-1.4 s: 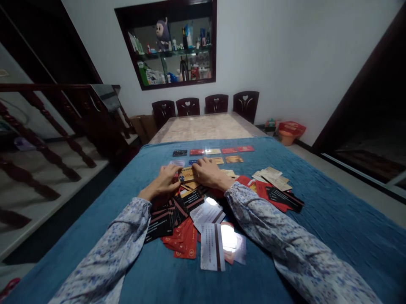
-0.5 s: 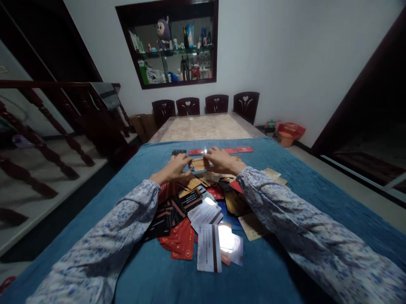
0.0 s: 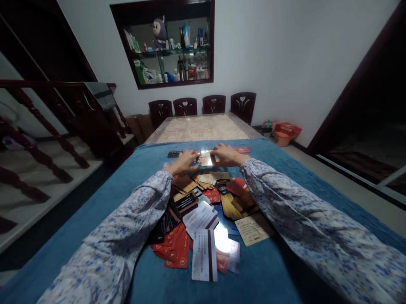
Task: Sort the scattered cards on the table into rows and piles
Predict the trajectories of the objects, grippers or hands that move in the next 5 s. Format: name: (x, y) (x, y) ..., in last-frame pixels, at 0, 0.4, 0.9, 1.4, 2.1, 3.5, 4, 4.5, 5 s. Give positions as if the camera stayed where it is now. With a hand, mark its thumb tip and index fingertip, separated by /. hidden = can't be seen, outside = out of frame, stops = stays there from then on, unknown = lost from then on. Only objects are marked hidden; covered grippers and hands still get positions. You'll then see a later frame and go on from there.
beige printed card: (207, 178) (207, 178) (207, 178) (207, 178) (207, 178) (207, 178) (207, 178) (221, 176) (224, 177)
left hand: (197, 167)/(199, 161) (201, 166)/(203, 162) (203, 167)/(203, 165) (203, 168)/(204, 166) (203, 168)/(203, 167) (207, 171)/(210, 170) (215, 178)/(211, 182) (215, 180)/(210, 184) (214, 179)/(213, 181)
right hand: (215, 164)/(214, 161) (218, 164)/(216, 162) (218, 165)/(217, 163) (218, 165)/(217, 164) (216, 164)/(215, 163) (224, 169)/(222, 166) (224, 180)/(224, 178) (229, 180)/(225, 180) (231, 176)/(225, 177)

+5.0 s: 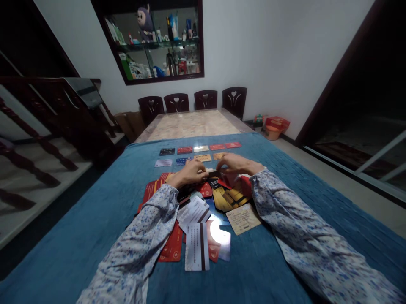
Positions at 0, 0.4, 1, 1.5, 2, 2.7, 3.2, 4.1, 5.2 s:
beige printed card: (211, 171) (211, 170) (211, 167) (209, 162) stops
left hand: (206, 174)/(205, 177) (200, 171)/(203, 175) (203, 169)/(206, 170) (201, 166)/(207, 164) (198, 166)/(203, 164) (199, 164)/(203, 156) (197, 169)/(204, 159) (197, 168)/(203, 161) (199, 171)/(202, 164)
right hand: (222, 170)/(217, 172) (220, 166)/(216, 169) (218, 166)/(215, 167) (217, 162)/(216, 163) (214, 165)/(211, 164) (218, 162)/(211, 160) (215, 162)/(212, 162) (218, 171)/(212, 160) (218, 169)/(216, 165)

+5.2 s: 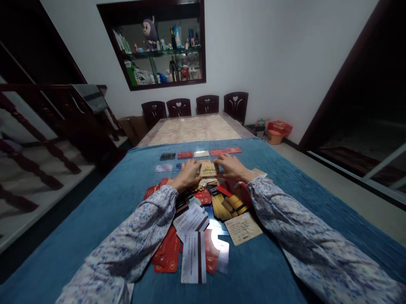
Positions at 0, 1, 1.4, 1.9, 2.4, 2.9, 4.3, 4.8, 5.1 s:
beige printed card: (209, 170) (202, 156) stops
left hand: (199, 176)/(202, 170) (194, 163)/(197, 159) (194, 159)/(196, 157) (194, 159)/(196, 158) (194, 159)/(195, 160) (194, 158)/(196, 159) (209, 171)/(215, 166) (220, 187)/(224, 185) (224, 195)/(223, 192)
right hand: (218, 175)/(216, 171) (212, 161)/(210, 160) (211, 158)/(208, 156) (209, 157)/(208, 156) (209, 156)/(207, 155) (209, 156)/(206, 156) (224, 163)/(224, 166) (233, 179)/(230, 178) (234, 183)/(228, 182)

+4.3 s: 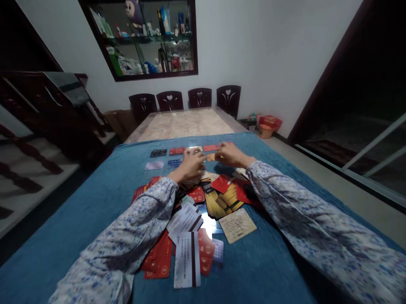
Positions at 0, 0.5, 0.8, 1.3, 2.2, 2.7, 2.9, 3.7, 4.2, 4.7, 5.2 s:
red card with gold emblem: (221, 183) (221, 183) (221, 183) (221, 182) (220, 177) (221, 176) (221, 175) (217, 170) stops
left hand: (202, 167)/(208, 162) (213, 184)/(217, 181) (218, 192)/(216, 189) (219, 193)/(212, 191) (212, 180)/(218, 177) (207, 180)/(217, 172) (206, 180)/(216, 173) (203, 174)/(212, 165) (204, 173)/(210, 167) (208, 180)/(209, 168) (208, 178)/(208, 170)
right hand: (218, 159)/(217, 162) (227, 174)/(223, 174) (228, 179)/(222, 179) (227, 182)/(222, 181) (227, 175)/(223, 176) (229, 171)/(223, 170) (230, 171)/(223, 168) (225, 173)/(220, 164) (224, 172)/(220, 163) (226, 175)/(218, 163) (228, 174)/(219, 164)

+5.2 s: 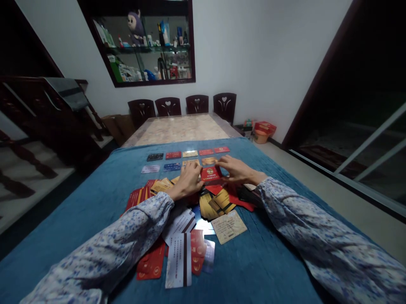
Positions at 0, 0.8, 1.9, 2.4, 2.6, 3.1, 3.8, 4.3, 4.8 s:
red card with gold emblem: (211, 175) (218, 157) (223, 147) stops
left hand: (202, 181)/(202, 173) (212, 165)/(211, 160) (217, 153)/(216, 151) (216, 154)/(215, 153) (216, 154)/(215, 153) (217, 153)/(216, 153) (217, 152)/(220, 151) (224, 163)/(230, 159) (237, 178)/(244, 172)
right hand: (222, 178)/(213, 168) (226, 162)/(221, 157) (229, 151)/(226, 148) (230, 151)/(226, 150) (230, 151)/(226, 151) (230, 151)/(226, 152) (233, 150)/(228, 149) (243, 155)/(238, 157) (250, 166)/(246, 168)

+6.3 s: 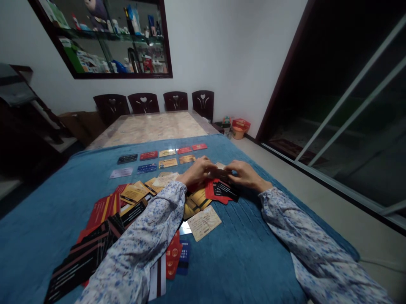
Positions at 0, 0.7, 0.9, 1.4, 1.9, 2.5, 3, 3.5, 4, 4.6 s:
beige printed card: (219, 173) (220, 169) (220, 169) (219, 167) (218, 162) (208, 160) (192, 159) (176, 155) (170, 153) (169, 154)
left hand: (211, 173)/(218, 173) (208, 171)/(217, 166) (207, 171)/(217, 166) (208, 172)/(215, 163) (206, 167)/(214, 158) (196, 162)/(200, 158) (182, 165)/(185, 158) (169, 162)/(171, 156) (163, 159)/(165, 155) (161, 159)/(163, 158)
right hand: (228, 175)/(225, 176) (229, 172)/(224, 165) (228, 171)/(224, 164) (228, 170)/(222, 163) (226, 169)/(222, 159) (215, 167)/(212, 156) (201, 164)/(197, 154) (185, 160)/(185, 155) (179, 155)/(177, 153) (176, 156)/(176, 155)

